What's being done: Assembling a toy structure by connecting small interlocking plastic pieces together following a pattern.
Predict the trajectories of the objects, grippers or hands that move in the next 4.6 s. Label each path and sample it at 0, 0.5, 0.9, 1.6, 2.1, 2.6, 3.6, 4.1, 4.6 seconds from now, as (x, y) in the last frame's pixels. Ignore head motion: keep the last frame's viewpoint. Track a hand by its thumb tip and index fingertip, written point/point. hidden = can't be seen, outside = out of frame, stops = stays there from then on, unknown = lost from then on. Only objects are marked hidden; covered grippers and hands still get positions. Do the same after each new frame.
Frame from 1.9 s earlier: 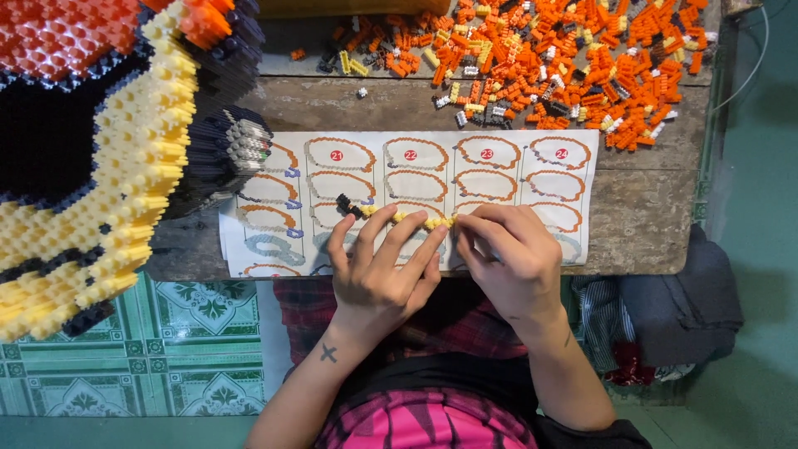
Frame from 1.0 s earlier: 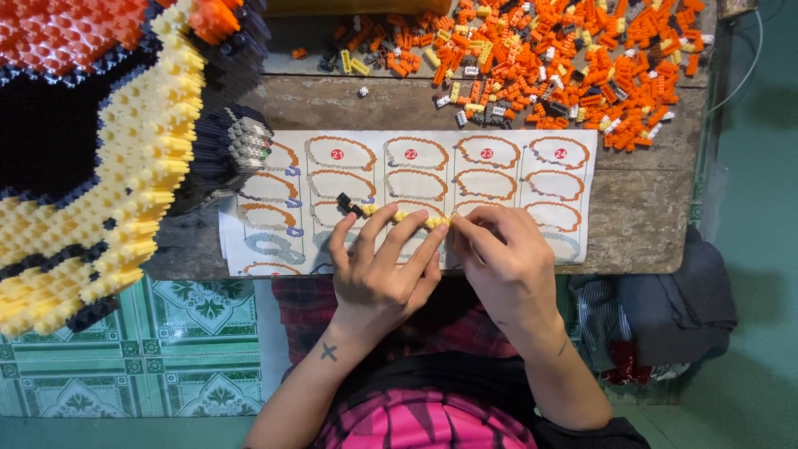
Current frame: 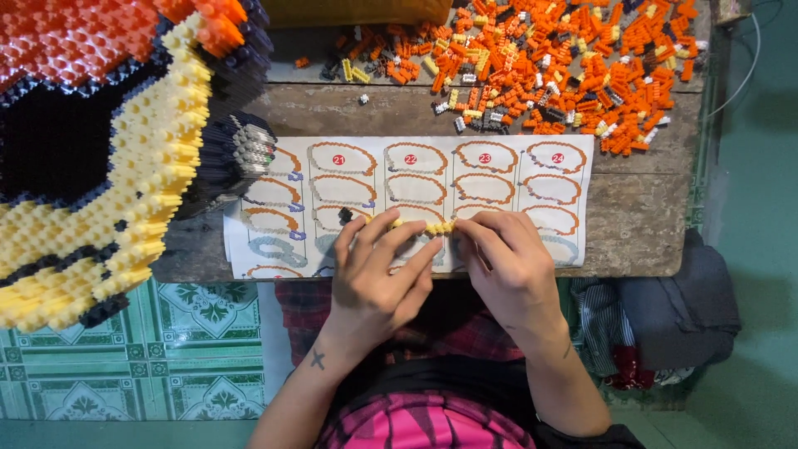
yellow and black brick strip: (398, 223) (393, 227) (388, 226) (382, 227) (391, 266) (434, 283) (442, 275) (446, 286) (439, 297)
small orange brick: hidden hidden hidden hidden hidden (479, 265) (455, 277) (457, 288) (452, 304)
left hand: (434, 259)/(445, 239) (423, 252)/(430, 241) (430, 248)/(435, 230) (434, 234)/(438, 215) (401, 275)/(401, 260) (438, 301)/(440, 276) (448, 290)/(448, 271) (450, 301)/(451, 282) (441, 309)/(443, 297)
right hand: (467, 224)/(457, 222) (460, 221)/(449, 221) (456, 218)/(447, 222) (479, 127)/(470, 120) (477, 133)/(466, 118) (481, 277)/(484, 255) (460, 289)/(464, 276) (459, 305)/(466, 289) (453, 314)/(461, 303)

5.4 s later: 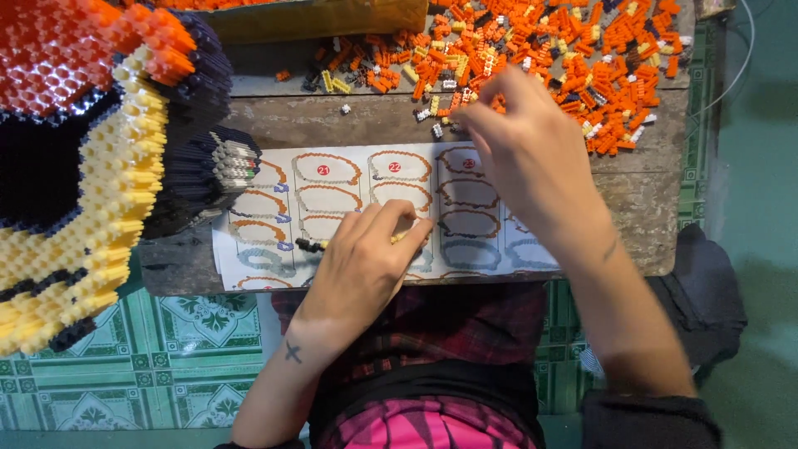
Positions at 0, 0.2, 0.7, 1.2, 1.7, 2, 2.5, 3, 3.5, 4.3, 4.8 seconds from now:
small orange brick: hidden hidden (468, 100) (466, 237) (442, 238) (443, 235) (432, 241) (430, 243) (425, 242) (432, 239) (432, 239)
left hand: (410, 244)/(428, 216) (411, 253)/(428, 223) (404, 257)/(417, 232) (411, 258)/(420, 235) (420, 252)/(427, 240) (418, 252)/(422, 242) (416, 250)/(422, 242) (416, 251)/(421, 243) (413, 249)/(420, 241) (414, 255)/(420, 235) (412, 253)/(419, 234)
right hand: (465, 120)/(463, 117) (468, 104)/(469, 109) (466, 108)/(472, 97) (467, 250)/(460, 225) (444, 238)/(436, 236) (447, 239)/(438, 240) (434, 240)/(432, 246) (431, 241)/(433, 248) (432, 241)/(429, 245) (434, 270)/(430, 255) (446, 256)/(437, 240)

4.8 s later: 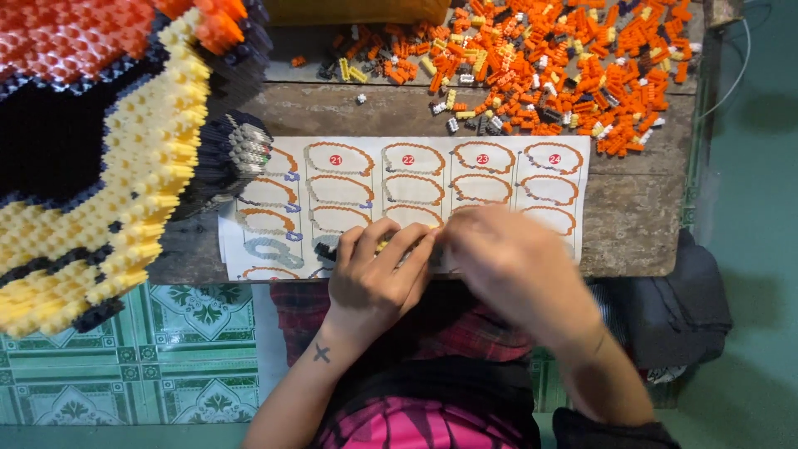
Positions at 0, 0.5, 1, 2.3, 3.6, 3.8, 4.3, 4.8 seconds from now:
yellow and black brick strip: (380, 247) (381, 246) (380, 245) (379, 246) (378, 247) (380, 247) (379, 234) (390, 223)
left hand: (422, 247)/(430, 227) (419, 249)/(431, 223) (420, 248)/(432, 222) (419, 243)/(434, 231) (421, 243)/(434, 231) (422, 244)/(435, 232) (420, 239)/(438, 241) (426, 249)/(436, 253)
right hand: (458, 250)/(451, 233) (464, 102)/(469, 100) (485, 236)/(480, 209) (455, 230)/(450, 236) (503, 176)/(497, 174) (518, 130)/(511, 117) (501, 196)/(492, 187) (489, 218)/(474, 215)

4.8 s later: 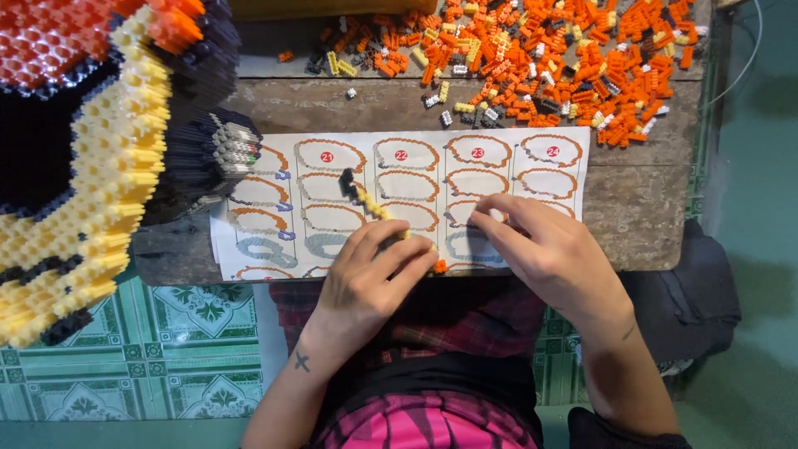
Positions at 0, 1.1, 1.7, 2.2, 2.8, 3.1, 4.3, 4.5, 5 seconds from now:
small orange brick: hidden (441, 267) (441, 263) (440, 260) (450, 259) (448, 250) (446, 250) (445, 250) hidden
left hand: (425, 249)/(436, 253) (436, 266)/(436, 256) (436, 265)/(436, 255) (434, 265)/(436, 254) (440, 264)/(436, 253) stops
right hand: (492, 217)/(475, 213) (455, 266)/(451, 267) (446, 265)/(446, 265) (446, 264)/(453, 266) (452, 276)/(443, 271) (508, 140)/(507, 141) (478, 218)/(470, 219) (464, 228)/(461, 231) (454, 243)/(451, 242)

